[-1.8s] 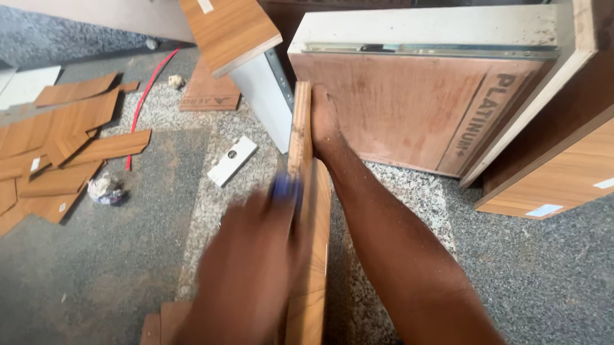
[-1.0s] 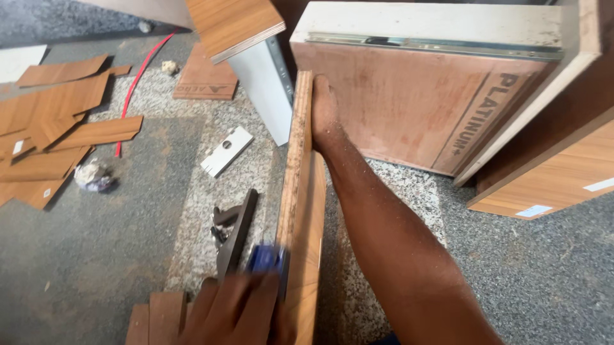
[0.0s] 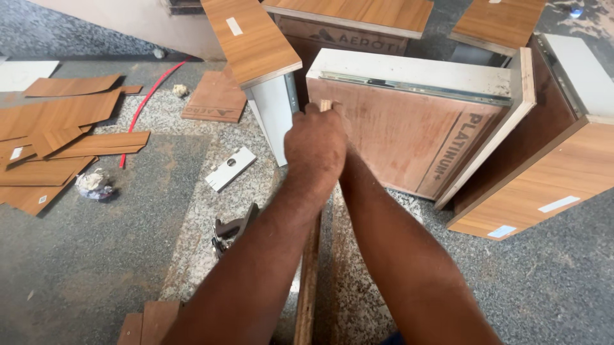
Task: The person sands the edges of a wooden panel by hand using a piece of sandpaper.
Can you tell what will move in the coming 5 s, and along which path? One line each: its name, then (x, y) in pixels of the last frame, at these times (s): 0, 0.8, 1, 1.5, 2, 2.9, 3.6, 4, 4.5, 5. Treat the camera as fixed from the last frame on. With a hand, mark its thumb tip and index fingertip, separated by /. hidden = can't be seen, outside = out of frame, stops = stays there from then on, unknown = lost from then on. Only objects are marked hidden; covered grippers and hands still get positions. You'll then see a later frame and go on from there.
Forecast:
wood-grain laminated plywood panel: (313, 235) (314, 167) (307, 249) (314, 203) (307, 226) (316, 269) (311, 218) (309, 265) (308, 229) (305, 245)
small blue block plane: hidden (308, 196) (312, 140) (300, 229) (273, 339) (320, 174) (285, 301) (318, 170) (281, 306) outside
left hand: (340, 127)/(327, 125) (320, 220)/(306, 202) (330, 166)/(314, 159) (310, 245)/(299, 237) (280, 341)/(279, 313) (326, 196)/(317, 178) (302, 304)/(291, 272) (324, 198)/(313, 187) (301, 312)/(291, 291) outside
right hand: (313, 158)/(310, 146) (335, 99)/(313, 112) (336, 98)/(314, 110) (338, 98)/(315, 107) (337, 103)/(317, 115) (320, 95)/(311, 104) (336, 104)/(316, 111) (340, 100)/(320, 110) (336, 103)/(322, 111) (341, 108)/(334, 112)

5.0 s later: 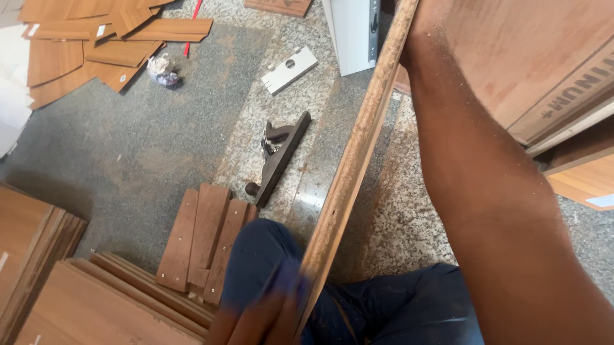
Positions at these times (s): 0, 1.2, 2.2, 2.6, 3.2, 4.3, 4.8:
wood-grain laminated plywood panel: (355, 163) (386, 72) (338, 242) (353, 211) (350, 169) (371, 205) (378, 164)
small blue block plane: (288, 289) hidden hidden hidden (291, 319) (378, 140) (365, 157)
left hand: (301, 282)/(299, 259) (373, 149)/(357, 139) (389, 133)/(374, 120) (395, 116)/(384, 101) outside/(293, 327) (397, 171)/(378, 151) (360, 176)/(349, 166)
right hand: outside/(420, 2) (369, 179)/(353, 167) (297, 286)/(325, 258) (316, 284)/(371, 223) (301, 267)/(348, 239) (293, 264)/(328, 220) (284, 266)/(319, 221)

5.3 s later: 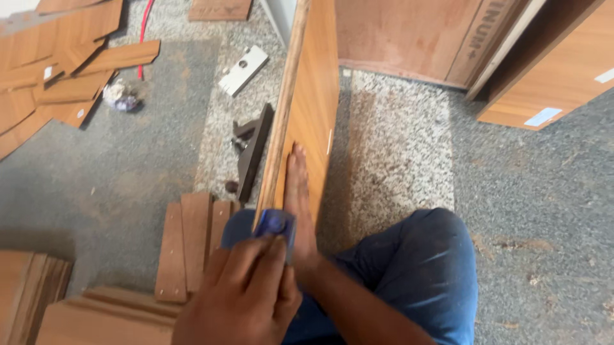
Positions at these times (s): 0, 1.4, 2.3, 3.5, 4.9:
wood-grain laminated plywood panel: (305, 110) (310, 98) (313, 98) (303, 107) (307, 110)
small blue block plane: (274, 235) (283, 196) (287, 161) (266, 172) (294, 53)
left hand: (287, 261)/(282, 227) (291, 225)/(282, 194) (300, 181)/(288, 153) (275, 205)/(263, 184) (301, 43)/(283, 51)
right hand: (265, 202)/(292, 156) (267, 193)/(284, 153) (253, 212)/(291, 157) (252, 204)/(276, 159) (253, 224)/(289, 165)

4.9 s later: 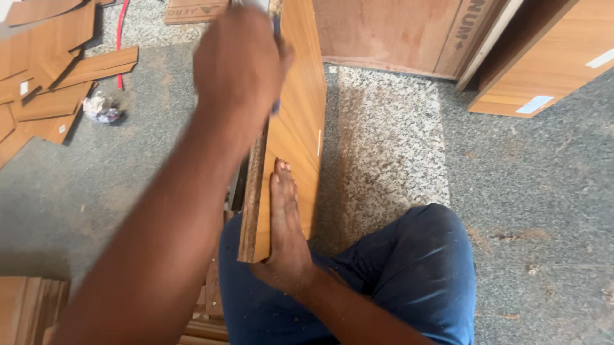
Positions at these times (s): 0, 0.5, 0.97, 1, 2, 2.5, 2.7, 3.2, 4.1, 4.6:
wood-grain laminated plywood panel: (293, 120) (300, 110) (297, 116) (297, 117) (316, 104) (278, 109) (272, 118) (300, 129) (288, 144) (288, 143)
small blue block plane: (275, 62) (269, 195) (269, 114) (265, 134) (290, 42) (214, 193) (192, 220) (179, 251) (173, 256) (193, 254)
left hand: (282, 52)/(264, 61) (280, 227)/(267, 202) (277, 135)/(262, 130) (274, 164)/(260, 152) (309, 71)/(287, 52) (189, 160)/(221, 150) (161, 190)/(204, 172) (161, 243)/(176, 243) (182, 257)/(161, 253) (202, 261)/(185, 252)
right hand: (245, 238)/(278, 178) (254, 219)/(276, 172) (240, 239)/(272, 185) (239, 245)/(267, 188) (249, 225)/(277, 171) (260, 221)/(290, 167) (262, 225)/(289, 162) (291, 213)/(294, 212) (292, 223)/(292, 227) (290, 220)/(290, 220)

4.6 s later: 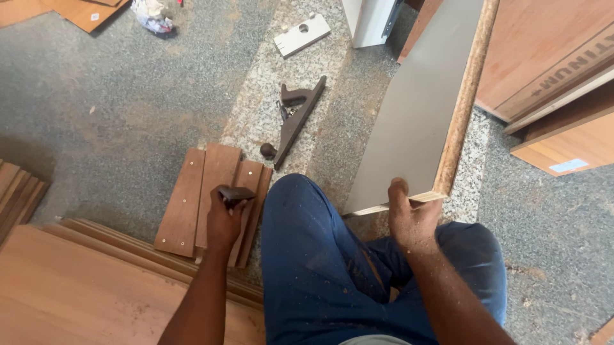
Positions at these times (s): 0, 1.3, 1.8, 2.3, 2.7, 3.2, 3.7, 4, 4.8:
wood-grain laminated plywood panel: (427, 110) (456, 73) (484, 64) (445, 65) (478, 76) (474, 76) (452, 68) (462, 64) (466, 71)
small blue block plane: (234, 195) (436, 174) (454, 153) (448, 137) (482, 39) (500, 114) (464, 139) (472, 105) (473, 46)
left hand: (242, 204)/(226, 190) (427, 213)/(430, 182) (463, 183)/(450, 165) (444, 179)/(440, 157) (475, 71)/(467, 46) (509, 135)/(510, 103) (473, 180)/(463, 146) (480, 132)/(465, 113) (472, 76)/(456, 60)
right hand: (396, 181)/(395, 182) (400, 167)/(394, 142) (403, 150)/(428, 110) (389, 144)/(387, 120) (388, 159)/(435, 125) (393, 170)/(422, 130) (377, 151)/(409, 118) (379, 162)/(413, 125) (380, 164)/(425, 125)

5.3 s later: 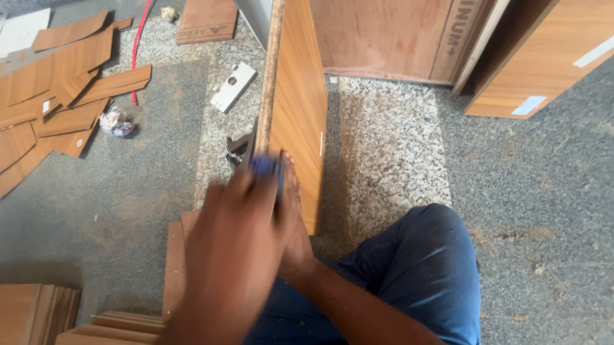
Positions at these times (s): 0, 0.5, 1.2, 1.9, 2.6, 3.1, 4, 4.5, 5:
wood-grain laminated plywood panel: (293, 105) (297, 105) (296, 109) (296, 111) (295, 113) (303, 109) (304, 94) (300, 114) (295, 93)
small blue block plane: (268, 175) (268, 197) (272, 180) (268, 172) (270, 167) (283, 70) (279, 108) (275, 121) (271, 135)
left hand: (282, 209)/(267, 189) (283, 236)/(268, 203) (288, 209)/(273, 174) (285, 209)/(265, 179) (284, 184)/(268, 172) (296, 91)/(279, 75) (282, 134)/(272, 124) (304, 40)/(283, 30) (286, 152)/(272, 131)
right hand: (251, 217)/(274, 172) (256, 205)/(276, 162) (259, 198)/(284, 157) (265, 210)/(279, 162) (270, 203)/(279, 160) (260, 211)/(288, 162) (253, 189)/(281, 145) (255, 220)/(283, 165) (246, 214)/(279, 162)

